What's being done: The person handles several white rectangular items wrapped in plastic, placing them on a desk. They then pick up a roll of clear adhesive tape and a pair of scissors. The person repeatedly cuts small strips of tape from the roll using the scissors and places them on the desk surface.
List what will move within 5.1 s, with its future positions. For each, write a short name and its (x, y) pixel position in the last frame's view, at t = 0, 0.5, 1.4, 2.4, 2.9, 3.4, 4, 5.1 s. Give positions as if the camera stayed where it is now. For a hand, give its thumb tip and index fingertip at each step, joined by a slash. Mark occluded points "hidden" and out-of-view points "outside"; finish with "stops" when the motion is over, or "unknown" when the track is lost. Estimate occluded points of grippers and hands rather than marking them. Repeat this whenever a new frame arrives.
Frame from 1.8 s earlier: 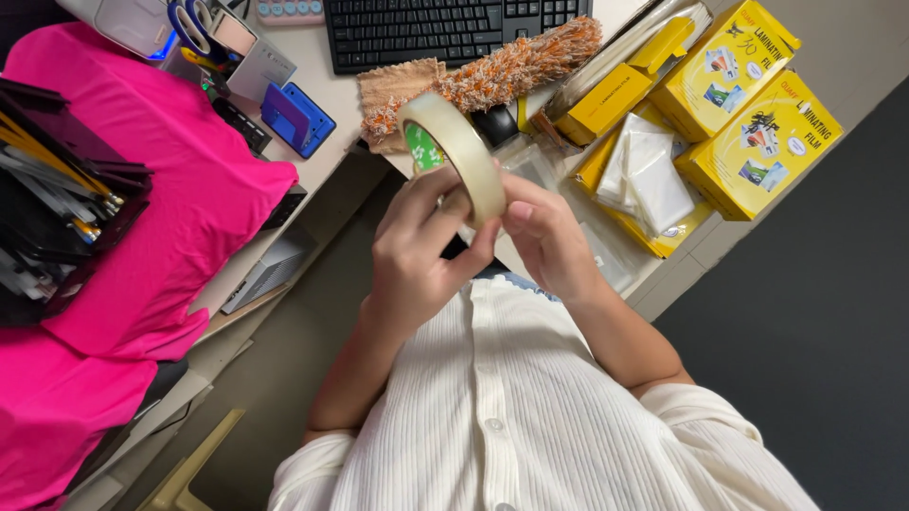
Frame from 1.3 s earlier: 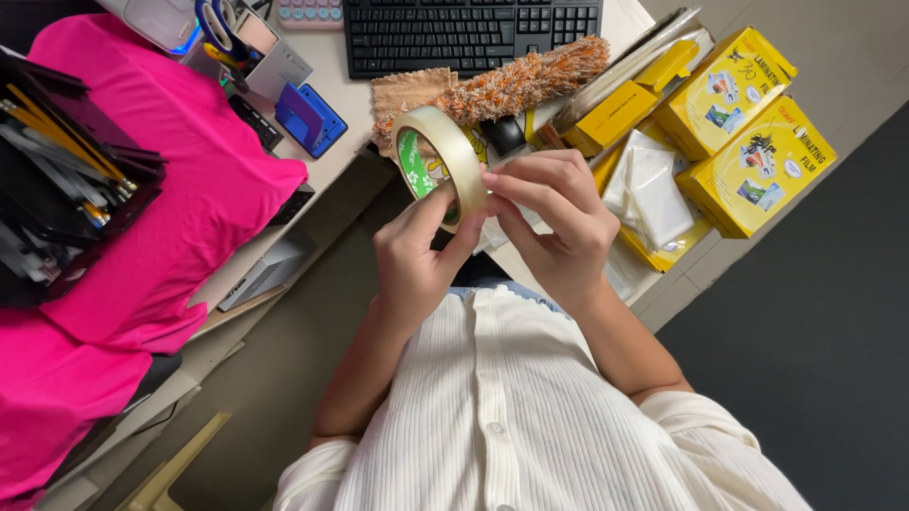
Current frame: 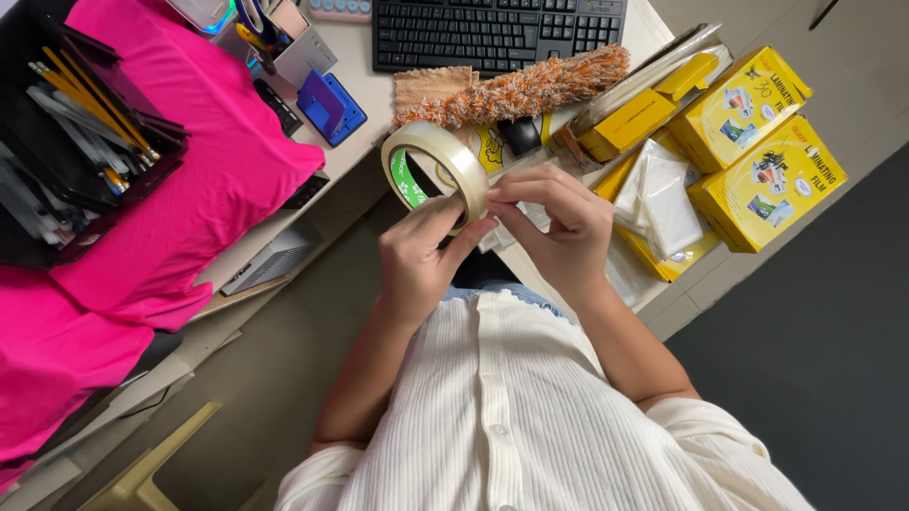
clear tape roll with green core: (433, 175) (439, 176) (438, 192) (426, 173) (441, 177) (440, 186) (343, 194) (95, 69)
left hand: (492, 219)/(472, 199) (497, 223)/(479, 199) (499, 254)/(480, 208) (472, 219)/(457, 190) (472, 220)/(462, 179) (441, 188)/(435, 143) (332, 175)/(330, 167) (110, 75)/(69, 28)
right hand: (491, 209)/(497, 194) (500, 211)/(508, 188) (499, 208)/(504, 195) (486, 192)/(492, 181) (479, 191)/(483, 179) (460, 178)/(463, 171) (347, 215)/(332, 144) outside

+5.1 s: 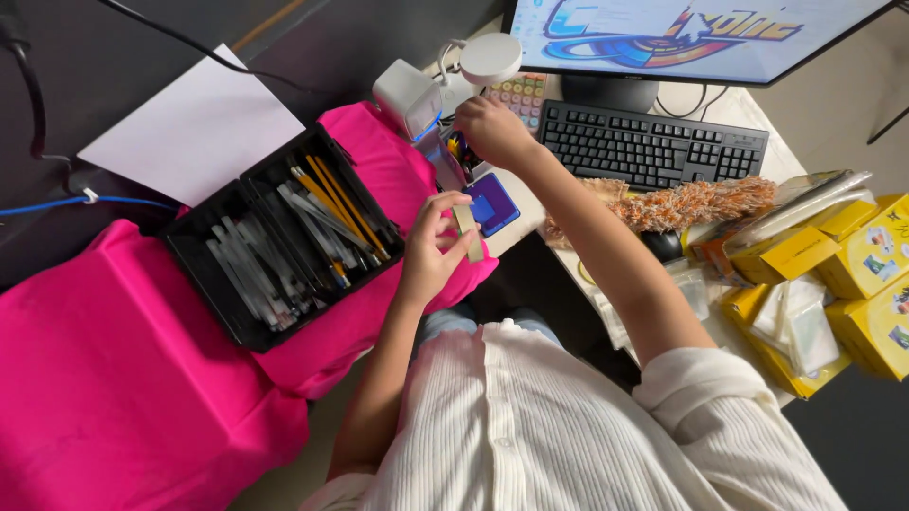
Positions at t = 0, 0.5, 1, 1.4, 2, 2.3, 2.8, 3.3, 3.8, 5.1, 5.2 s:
clear tape roll with green core: (467, 231) (463, 221) (457, 211) (482, 224) (621, 370) (662, 437) (700, 490) (706, 493) (709, 496) outside outside
blue-handled scissors: hidden hidden hidden (458, 111) (628, 348) (660, 407) (675, 463) (717, 501) (719, 502) outside (711, 507)
left hand: (471, 234)/(466, 200) (468, 226)/(457, 187) (459, 213)/(446, 176) (482, 227)/(469, 183) (620, 365)/(636, 330) (664, 433)/(684, 404) (705, 491)/(729, 463) (712, 495)/(749, 474) (713, 493)/(753, 475) (720, 508)/(742, 495) (720, 509)/(745, 490)
right hand: (464, 131)/(456, 124) (461, 162)/(467, 144) (440, 142)/(441, 116) (496, 140)/(483, 110) (647, 390)/(645, 391) (665, 464)/(663, 449) (674, 498)/(664, 485) outside outside outside outside

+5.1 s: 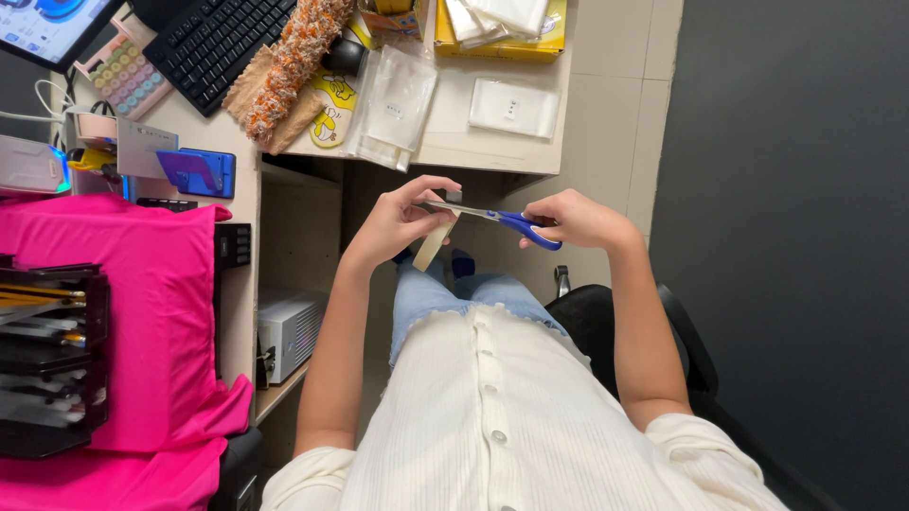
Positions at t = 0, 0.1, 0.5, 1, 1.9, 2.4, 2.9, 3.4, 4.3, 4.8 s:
clear tape roll with green core: (433, 241) (435, 240) (427, 238) (405, 209) (282, 321) (250, 352) (271, 368) (270, 375) (259, 377) (294, 382)
blue-handled scissors: (500, 217) (501, 216) (509, 196) (378, 229) (268, 337) (233, 368) (250, 380) (250, 382) (212, 383) (265, 397)
smaller bright pink cloth cover: (163, 324) (163, 324) (163, 324) (163, 324) (163, 324) (163, 324) (194, 315) (199, 310) (186, 301) (156, 319)
small strip of clear tape: (453, 196) (453, 190) (429, 170) (370, 172) hidden hidden hidden hidden hidden hidden
left hand: (448, 218)/(456, 191) (448, 219)/(455, 185) (436, 213)/(426, 163) (392, 213)/(361, 169) (276, 324)/(256, 295) (247, 360)/(216, 325) (261, 372)/(257, 359) (251, 372)/(248, 359) (212, 373)/(191, 360) (259, 382)/(265, 370)
right hand: (523, 233)/(524, 232) (526, 234)/(528, 233) (522, 228)/(541, 220) (410, 251)/(411, 232) (224, 314)/(208, 307) (199, 338)/(190, 331) (217, 314)/(211, 311) (211, 303)/(203, 299) (158, 282)/(155, 281) (185, 368)/(172, 372)

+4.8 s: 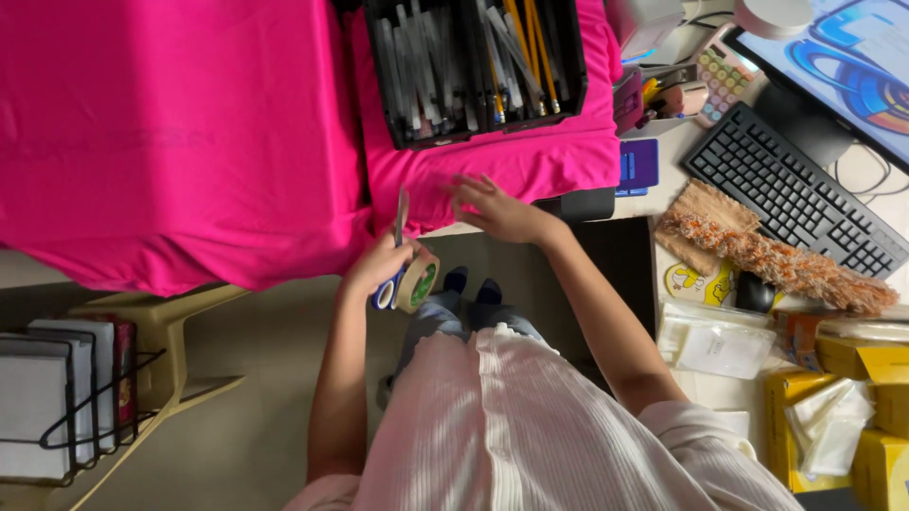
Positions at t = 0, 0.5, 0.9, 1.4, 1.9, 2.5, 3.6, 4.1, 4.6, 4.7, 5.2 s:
clear tape roll with green core: (416, 282) (413, 267) (410, 256) (419, 275) (416, 250) (413, 262) (449, 271) (413, 253) (396, 285) (391, 285) hidden
blue-handled scissors: (395, 253) (390, 236) (385, 224) (392, 255) (387, 224) (383, 240) (416, 243) (384, 225) (381, 262) (378, 265) (395, 258)
smaller bright pink cloth cover: (490, 163) (496, 166) (491, 161) (497, 151) (495, 146) (486, 140) (505, 153) stops
left hand: (413, 248)/(421, 247) (408, 229)/(389, 187) (405, 218)/(380, 171) (406, 248)/(407, 210) (400, 217)/(377, 178) (400, 229)/(410, 228) (433, 237)/(416, 192) (400, 216)/(408, 215) (394, 261)/(391, 216) (390, 265)/(392, 220) (402, 267)/(396, 218)
right hand: (459, 216)/(448, 197) (420, 200)/(406, 187) (433, 216)/(432, 219) (401, 165)/(394, 170) (442, 168)/(430, 171) (544, 155)/(538, 155) (611, 193)/(616, 192) (460, 228)/(459, 229) (417, 218)/(422, 224) (416, 217)/(420, 223) (424, 226)/(425, 221)

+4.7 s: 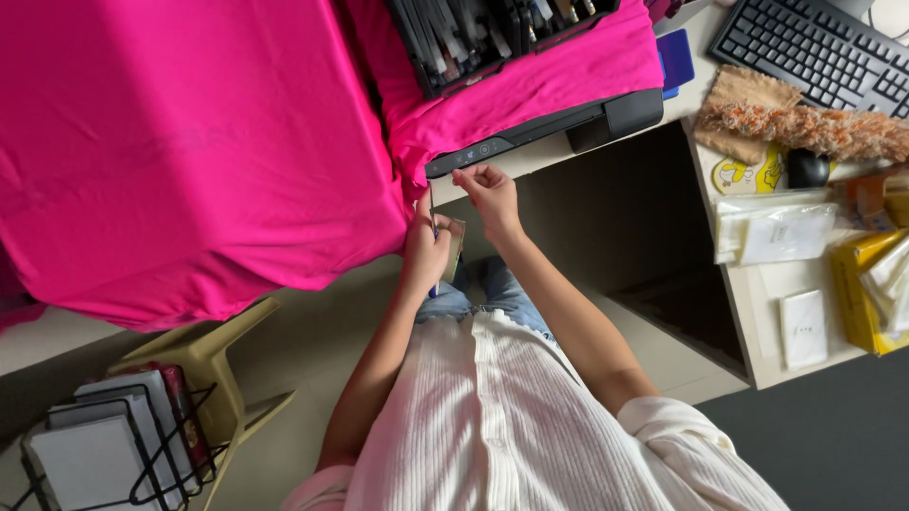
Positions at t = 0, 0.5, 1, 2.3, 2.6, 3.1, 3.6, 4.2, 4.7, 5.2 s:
clear tape roll with green core: (452, 250) hidden hidden (499, 247) (544, 229) (681, 184) (753, 243) (771, 226) (772, 219) (743, 251)
blue-handled scissors: (433, 234) (450, 220) (454, 203) (465, 237) (507, 232) (698, 243) (772, 220) (785, 203) (860, 237) (777, 206)
left hand: (444, 231)/(435, 184) (459, 228)/(441, 178) (456, 223)/(444, 167) (483, 232)/(484, 167) (520, 225)/(528, 162) (677, 210)/(667, 131) (765, 221)/(794, 160) (771, 214)/(803, 139) (773, 208)/(832, 125) (762, 235)/(802, 175)
right hand: (457, 174)/(462, 179) (467, 180)/(465, 176) (467, 191)/(461, 177) (530, 246)/(530, 241) (504, 282)/(525, 256) (653, 273)/(660, 262) (728, 247)/(744, 247) (747, 244)/(750, 239) (807, 254)/(844, 232) (796, 225)/(833, 203)

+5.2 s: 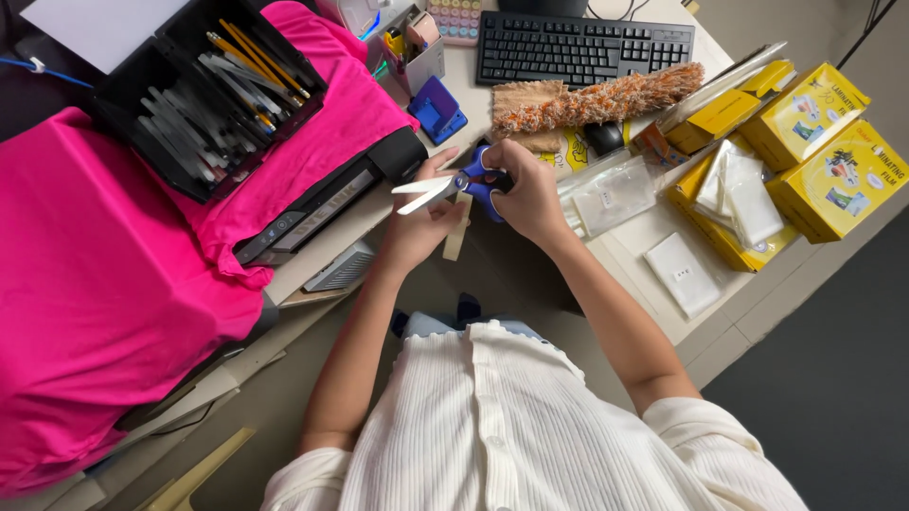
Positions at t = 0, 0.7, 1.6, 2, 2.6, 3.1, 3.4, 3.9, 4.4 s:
clear tape roll with green core: (457, 227) (482, 227) (464, 238) (460, 246) (461, 247) (458, 249) (468, 245) (472, 250) (461, 249)
blue-handled scissors: (460, 182) (496, 163) (511, 145) (536, 150) (533, 175) (516, 174) (500, 192) (505, 189) (542, 192)
left hand: (464, 208)/(456, 153) (490, 209)/(484, 168) (473, 212)/(474, 163) (472, 217)/(474, 169) (471, 236)/(465, 170) (467, 234)/(455, 178) (477, 218)/(475, 193) (490, 222)/(492, 190) (478, 215)/(486, 183)
right hand: (490, 189)/(491, 163) (484, 167)/(508, 146) (491, 176)/(511, 155) (523, 183)/(539, 161) (495, 219)/(505, 190) (483, 204)/(495, 184) (481, 205)/(505, 192) (501, 186)/(517, 183) (538, 218)/(542, 199)

